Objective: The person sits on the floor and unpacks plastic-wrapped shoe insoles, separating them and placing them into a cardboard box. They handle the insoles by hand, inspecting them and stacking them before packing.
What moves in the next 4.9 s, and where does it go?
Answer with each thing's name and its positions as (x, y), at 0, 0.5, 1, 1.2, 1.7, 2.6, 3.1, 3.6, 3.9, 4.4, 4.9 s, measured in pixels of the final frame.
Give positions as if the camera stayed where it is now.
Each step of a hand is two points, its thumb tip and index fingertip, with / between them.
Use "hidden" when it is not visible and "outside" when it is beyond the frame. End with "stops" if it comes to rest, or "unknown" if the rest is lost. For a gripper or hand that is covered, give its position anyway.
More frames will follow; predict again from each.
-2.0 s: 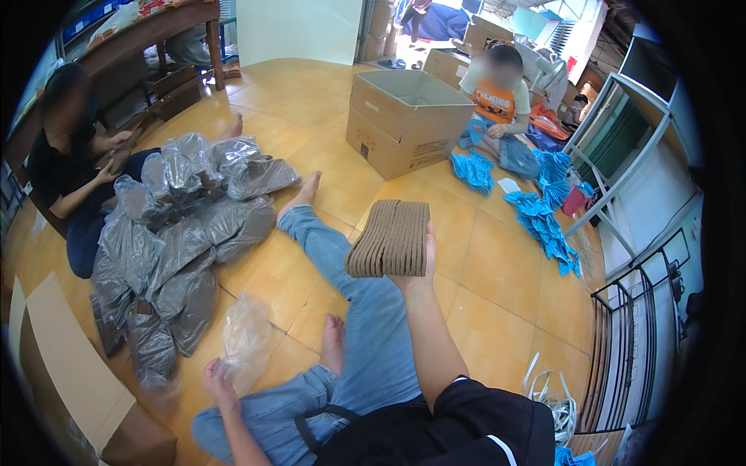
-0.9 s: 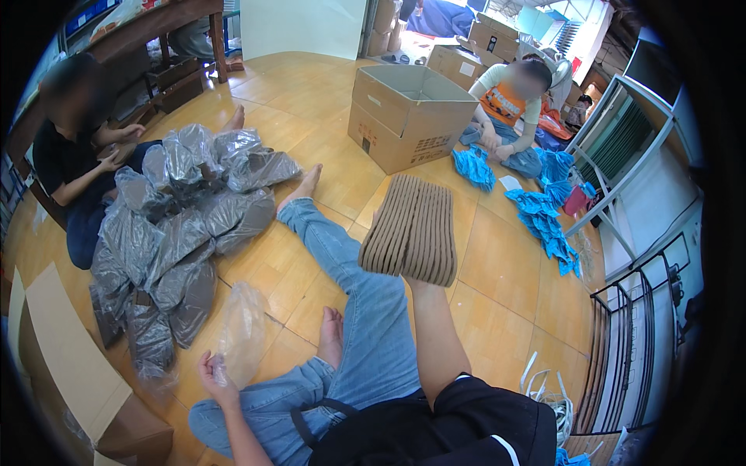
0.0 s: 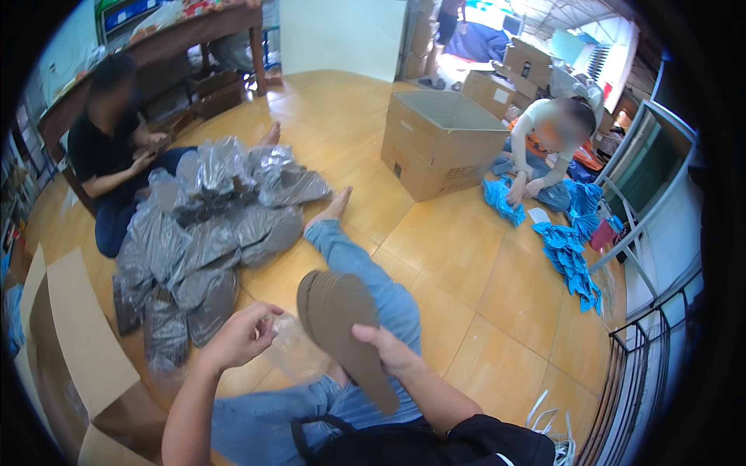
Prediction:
stack of brown insoles: (346, 332) (385, 331) (370, 366) (373, 356) (341, 358) (351, 360) (341, 359) (331, 335) (310, 340) (308, 334) (283, 347)
clear plastic bag: (294, 347) (285, 349) (280, 310) (278, 297) (291, 316) (302, 304) (302, 320) (307, 299) (295, 305) (305, 331) (289, 345)
left hand: (274, 333)/(275, 324) (273, 321)/(288, 297) (327, 343)/(333, 303) (328, 355)/(337, 317) (278, 345)/(290, 304) (303, 371)/(311, 345) (332, 381)/(354, 364) (334, 388)/(341, 368) (290, 348)/(246, 319) (311, 374)/(266, 345) (266, 358)/(281, 333)
right hand: (354, 327)/(336, 326) (412, 321)/(381, 314) (362, 352)/(357, 345) (376, 326)/(358, 333) (343, 359)/(331, 344) (353, 322)/(329, 336) (338, 334)/(325, 343) (354, 308)/(336, 307) (318, 329)/(320, 320) (312, 324)/(308, 302) (277, 346)/(285, 316)

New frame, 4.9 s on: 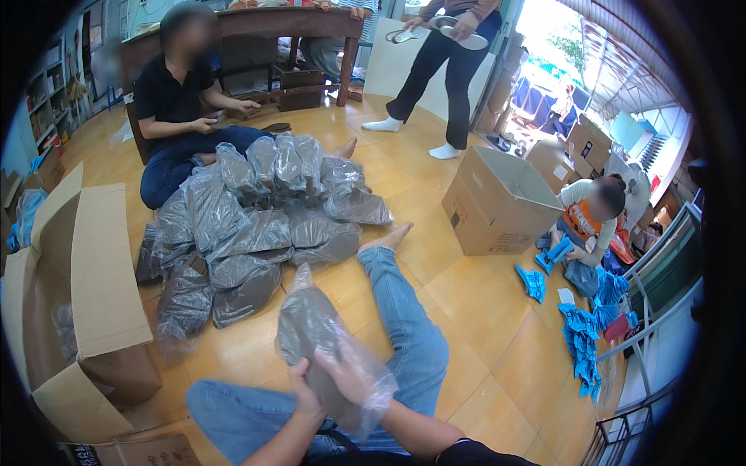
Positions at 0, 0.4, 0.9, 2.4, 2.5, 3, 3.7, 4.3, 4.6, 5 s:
stack of brown insoles: (322, 355) (287, 360) (263, 359) (313, 348) (314, 346) (312, 339) stops
clear plastic bag: (329, 355) (299, 362) (262, 357) (311, 348) (311, 346) (310, 339) stops
left hand: (302, 361)/(321, 342) (263, 361)/(279, 344) (248, 362)/(254, 344) (274, 363)/(263, 351) stops
right hand: (320, 354)/(332, 327) (358, 349)/(365, 329) (273, 404)/(275, 360) (317, 374)/(320, 350) (318, 372)/(321, 351) (317, 365)/(319, 348) stops

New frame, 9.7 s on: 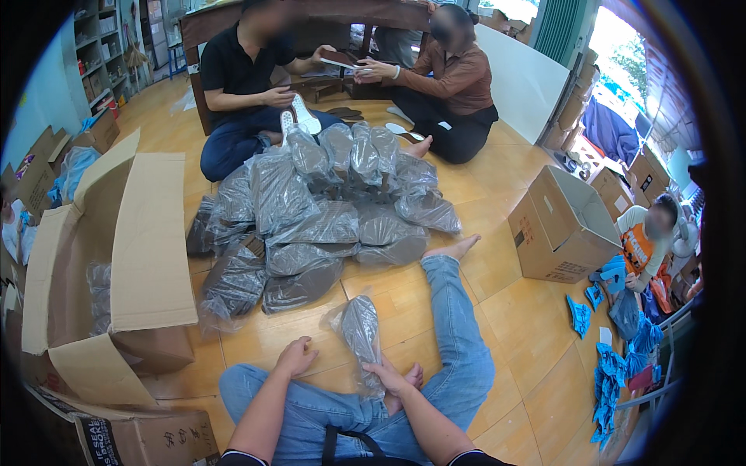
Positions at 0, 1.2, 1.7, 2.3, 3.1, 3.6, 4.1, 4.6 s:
white and brown wedge shoe sole: (342, 61) (342, 61) (342, 61) (342, 61) (208, 192) (201, 220) (221, 294) (216, 313)

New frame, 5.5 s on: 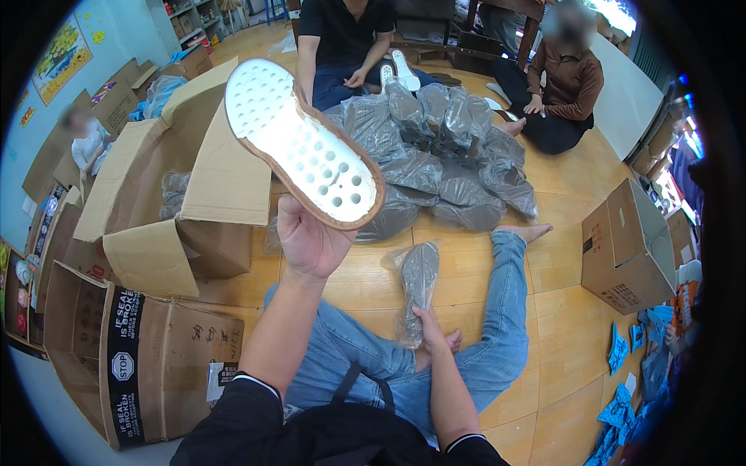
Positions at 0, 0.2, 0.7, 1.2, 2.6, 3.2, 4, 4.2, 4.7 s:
white and brown wedge shoe sole: (306, 142) (304, 143) (302, 140) (301, 140) (298, 146) (289, 302) (277, 305) stops
right hand: (415, 309)/(415, 298) (415, 309)/(416, 298) (414, 308)/(415, 297) (414, 308)/(415, 298) (413, 309)/(413, 300) (372, 307)/(368, 281) (351, 319)/(344, 289) stops

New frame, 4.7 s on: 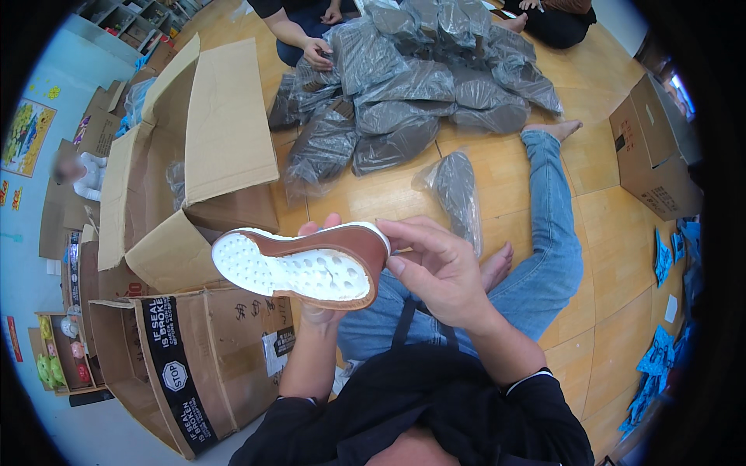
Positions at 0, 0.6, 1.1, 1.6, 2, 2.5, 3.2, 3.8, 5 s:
white and brown wedge shoe sole: (301, 266) (306, 264) (301, 266) (299, 263) (310, 267) (299, 262) (351, 115) outside outside
left hand: (315, 287)/(306, 222) (324, 295)/(312, 220) (306, 278)/(304, 229) (329, 289)/(319, 217) (343, 283)/(350, 216) (322, 281)/(319, 218) (320, 145)/(349, 128) (364, 102)/(358, 85) (444, 230)/(433, 212)
right hand: (393, 266)/(378, 224) (398, 273)/(380, 227) (400, 267)/(393, 249) (381, 307)/(397, 221) (392, 284)/(407, 217) (388, 292)/(393, 233) (484, 216)/(488, 211) (473, 219)/(474, 215) (472, 217)/(463, 212)

